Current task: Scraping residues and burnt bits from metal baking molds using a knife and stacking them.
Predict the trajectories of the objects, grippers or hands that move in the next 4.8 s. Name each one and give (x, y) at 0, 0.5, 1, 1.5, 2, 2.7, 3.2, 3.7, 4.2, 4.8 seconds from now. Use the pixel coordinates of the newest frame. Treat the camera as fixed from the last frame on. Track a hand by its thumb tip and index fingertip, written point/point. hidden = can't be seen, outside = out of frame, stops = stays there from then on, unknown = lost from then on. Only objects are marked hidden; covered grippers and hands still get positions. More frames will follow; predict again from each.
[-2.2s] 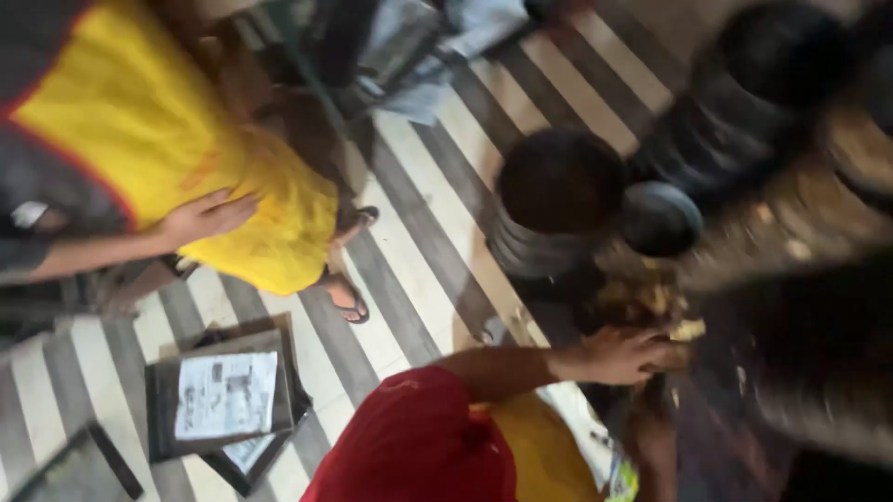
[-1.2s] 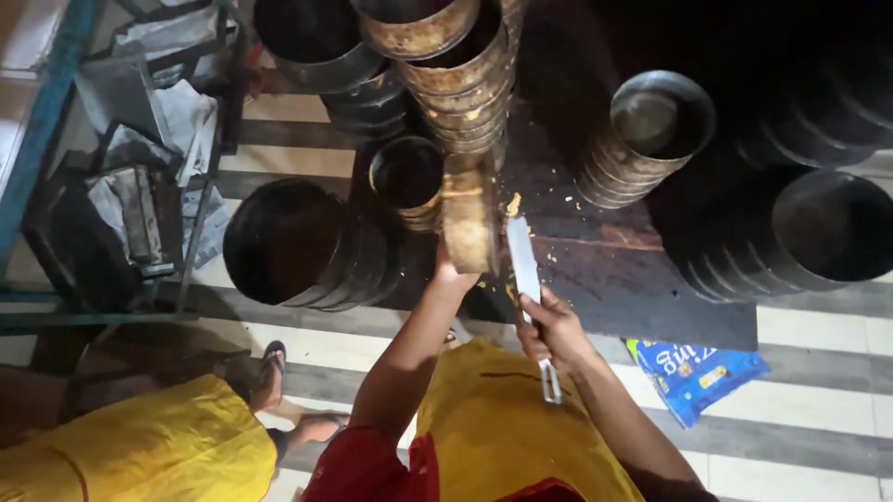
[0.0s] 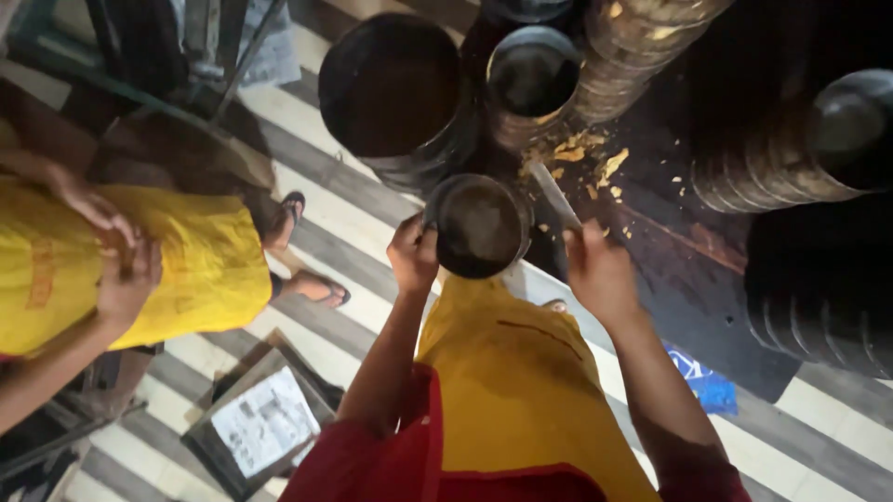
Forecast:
flat metal knife: (561, 206) (549, 207) (571, 200) outside (752, 235) (543, 206) (548, 215) (563, 199) (565, 185) (523, 201)
round metal baking mold: (477, 226) (478, 231) (484, 223) (873, 135) (865, 91) (865, 91) hidden hidden hidden hidden
round metal baking mold: (533, 74) (533, 74) (533, 74) (533, 74) (502, 116) (485, 179) (542, 137) (543, 126) (544, 126) (542, 140)
left hand: (431, 223)/(427, 208) (427, 211)/(427, 195) (437, 198)/(440, 184) (505, 100)/(510, 115) (487, 149)/(464, 132) (510, 166)/(530, 142) (549, 124)/(571, 116) (553, 139)/(566, 131) (552, 124)/(573, 121) (534, 154)/(554, 114)
right hand: (563, 236)/(573, 229) (553, 233)/(562, 234) (556, 239)/(562, 229) (890, 205)/(873, 218) (730, 241)/(721, 245) (553, 210)/(559, 197) (558, 228)/(568, 220) (532, 224)/(544, 216) (523, 210)/(541, 204) (528, 203)/(539, 191)

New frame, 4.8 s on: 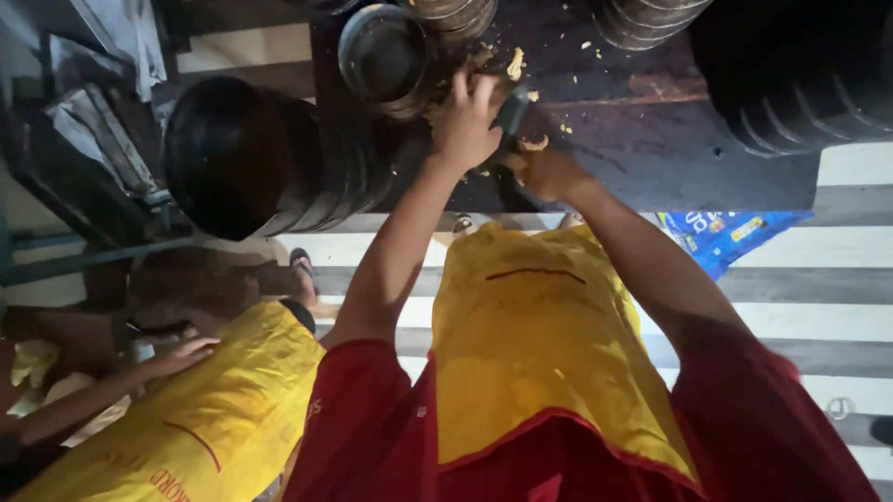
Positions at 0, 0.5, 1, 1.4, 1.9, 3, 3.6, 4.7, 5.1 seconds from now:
flat metal knife: (512, 162) (498, 183) (519, 158) (537, 139) (561, 186) (513, 203) (531, 162) (505, 212) (522, 194)
round metal baking mold: (500, 119) (498, 132) (490, 134) (491, 123) (504, 149) (502, 177) (499, 167) (504, 155) (494, 149)
left hand: (494, 118)/(488, 68) (483, 129)/(492, 81) (476, 133)/(474, 97) (471, 148)/(464, 119) (492, 159)/(480, 118) (480, 169)/(484, 129) (492, 167)/(474, 141) (485, 168)/(496, 132) (474, 161)/(484, 125)
right hand: (518, 161)/(520, 141) (516, 183)/(512, 170) (509, 186)/(510, 185) (534, 148)/(527, 156) (559, 188)/(561, 193) (518, 220)/(520, 218) (528, 194)/(535, 189) (532, 229)/(533, 213) (532, 222)/(533, 214)

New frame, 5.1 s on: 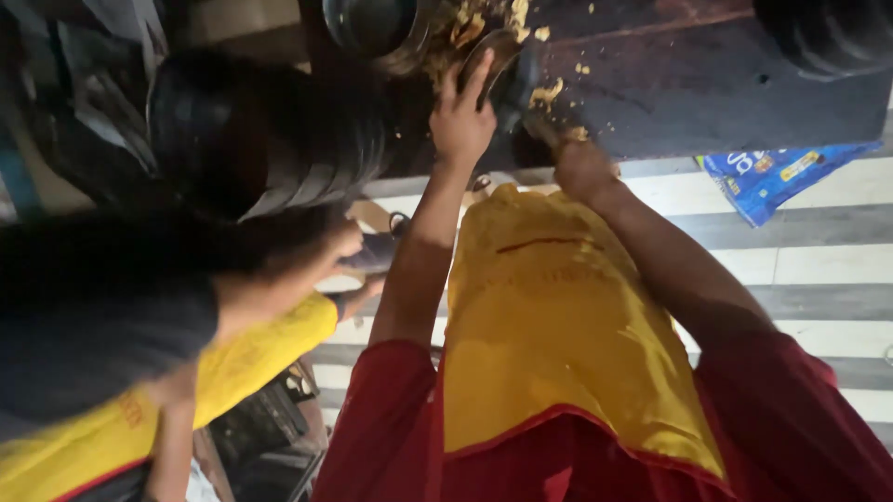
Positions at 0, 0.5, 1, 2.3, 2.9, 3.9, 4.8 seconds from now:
flat metal knife: (543, 131) (555, 113) (545, 99) (490, 170) (497, 155) (484, 172) (477, 179)
round metal baking mold: (502, 81) (501, 88) (468, 62) (421, 207) (419, 214) (406, 216) (414, 209)
left hand: (482, 97)/(489, 51) (507, 110)/(487, 66) (463, 89)/(434, 69) (411, 221)/(368, 225) (396, 240)/(348, 249) (383, 243)/(350, 251) (370, 245)/(338, 257)
right hand: (554, 164)/(556, 155) (560, 145)/(561, 138) (564, 126)/(556, 128) (541, 188)/(525, 174) (531, 177)/(548, 169) (513, 185)/(526, 174) (520, 188)/(534, 182)

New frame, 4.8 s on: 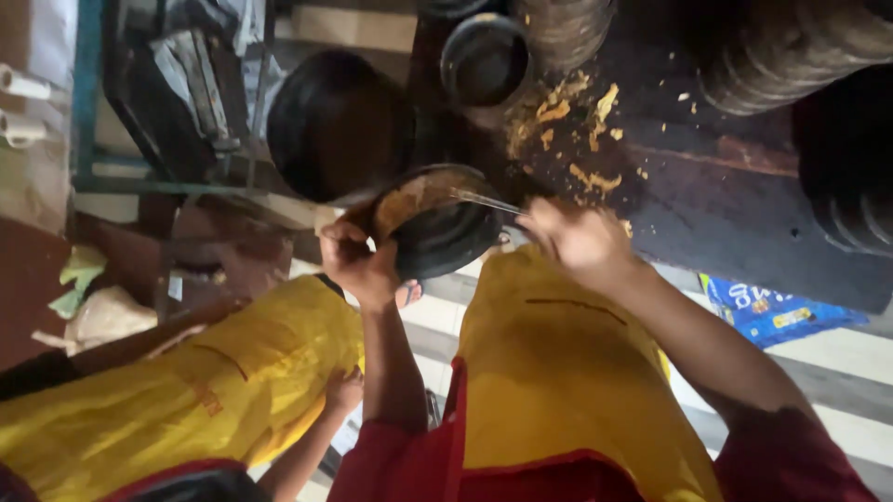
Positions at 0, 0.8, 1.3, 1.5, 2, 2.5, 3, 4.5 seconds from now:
flat metal knife: (497, 205) (517, 205) (521, 191) (608, 161) (668, 148) (675, 181) (573, 170) outside
round metal baking mold: (437, 220) (447, 227) (441, 219) (418, 198) (516, 119) (505, 102) (533, 101) (857, 21)
left hand: (389, 240)/(361, 237) (403, 242)/(375, 236) (384, 238)/(364, 238) (381, 217)/(373, 229) (446, 131)/(428, 115) (463, 134)/(430, 129) (510, 145)/(482, 126) (536, 147)/(544, 129)
right hand: (529, 222)/(541, 220) (535, 220)/(552, 217) (543, 221)/(554, 218) (579, 185)/(578, 200) (651, 168)/(644, 178) (666, 200)/(658, 208) (622, 190)/(624, 173) outside

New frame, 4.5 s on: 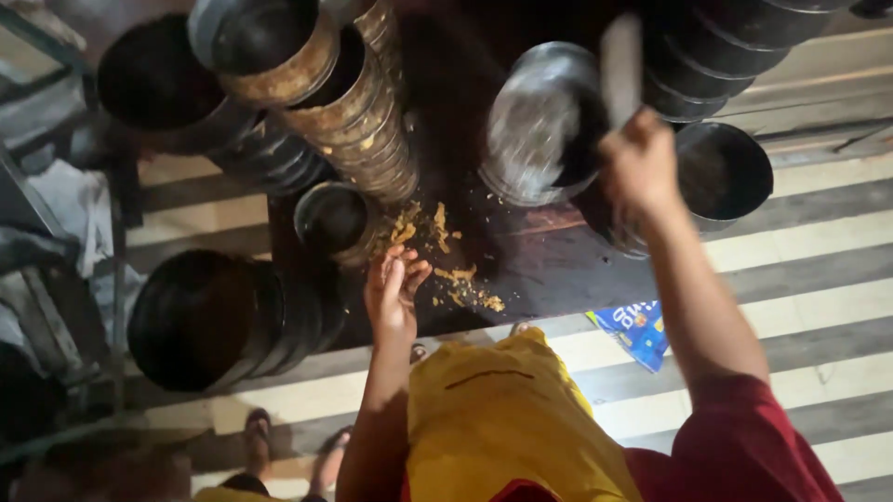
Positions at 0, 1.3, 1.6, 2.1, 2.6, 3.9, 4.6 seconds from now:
flat metal knife: (622, 95) (479, 288) (475, 256) (480, 267) (468, 291) (464, 296) (452, 241)
round metal baking mold: (332, 219) (429, 288) (436, 272) (440, 246) (447, 239) (448, 260) (406, 261)
left hand: (397, 264)/(399, 249) (418, 268)/(406, 246) (443, 252)/(440, 239) (440, 239)/(442, 222) (445, 236)/(446, 211) (431, 272)/(428, 245) (385, 285)/(355, 266)
right hand: (602, 142)/(615, 137) (508, 304)/(497, 281) (500, 279)/(495, 263) (482, 299)/(484, 284) (483, 305)/(470, 290) (466, 298)/(480, 284) (464, 263)/(470, 267)

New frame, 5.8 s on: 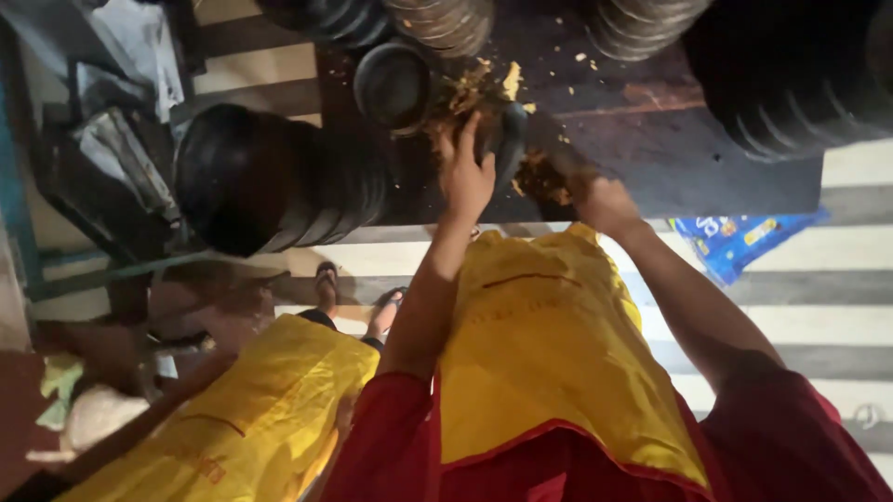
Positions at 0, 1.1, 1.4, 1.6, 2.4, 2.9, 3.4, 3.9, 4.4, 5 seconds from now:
flat metal knife: (565, 165) (555, 138) (517, 170) (521, 136) (464, 205) (496, 145) (591, 148) (611, 176) (606, 184) (579, 199)
round metal baking mold: (500, 144) (465, 170) (433, 199) (388, 215) (414, 173) (435, 175) outside hidden hidden hidden
round metal baking mold: (392, 85) (392, 85) (392, 85) (392, 85) (392, 85) (392, 85) (392, 85) (392, 85) (397, 89) (493, 132)
left hand: (487, 153)/(467, 114) (429, 189)/(406, 177) (381, 221)/(343, 201) (359, 256)/(317, 250) (457, 169)/(450, 145) (450, 172)/(455, 151) outside outside (404, 115)/(413, 133) (463, 154)/(446, 153)
right hand: (574, 187)/(574, 177) (554, 177)/(563, 185) (544, 195)/(561, 192) (516, 189)/(519, 184) (500, 211)/(514, 207) (504, 180)/(514, 177) (598, 173)/(602, 172) (620, 206)/(618, 202) (616, 212)/(618, 206) (589, 226)/(593, 226)

